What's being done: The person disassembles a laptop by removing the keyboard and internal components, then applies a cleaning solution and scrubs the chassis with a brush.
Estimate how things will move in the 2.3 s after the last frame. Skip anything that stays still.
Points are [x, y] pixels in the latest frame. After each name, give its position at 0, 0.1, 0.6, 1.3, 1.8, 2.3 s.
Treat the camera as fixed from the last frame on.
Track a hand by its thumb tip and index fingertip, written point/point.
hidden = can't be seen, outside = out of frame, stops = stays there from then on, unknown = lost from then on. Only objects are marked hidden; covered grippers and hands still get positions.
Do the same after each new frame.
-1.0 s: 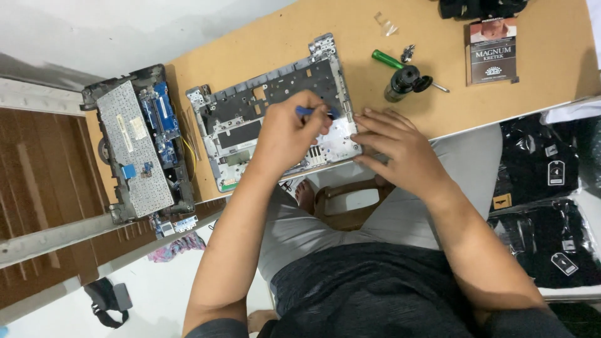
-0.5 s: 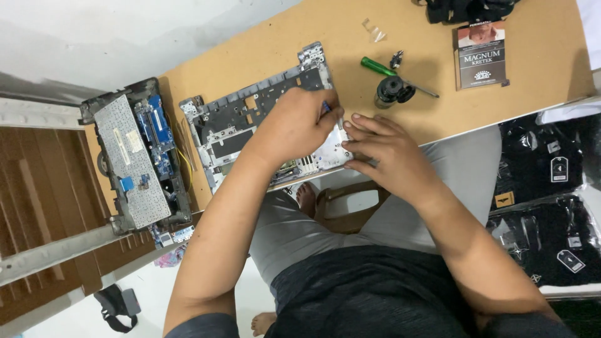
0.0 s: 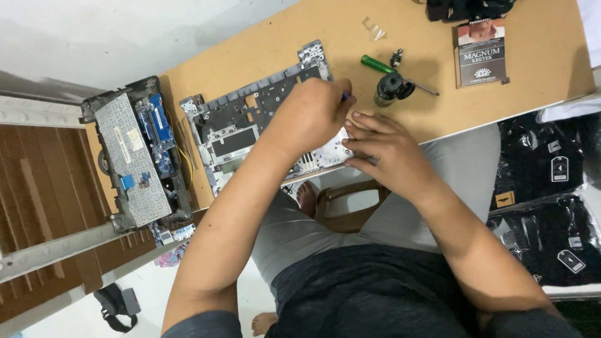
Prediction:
small blue brush: [346, 97] [347, 105] [340, 109] [317, 95] [310, 72] [326, 75]
left hand: [346, 114]/[348, 106] [346, 109]/[347, 102] [344, 112]/[344, 109] [326, 94]/[323, 98] [327, 83]/[326, 84] [338, 83]/[333, 87]

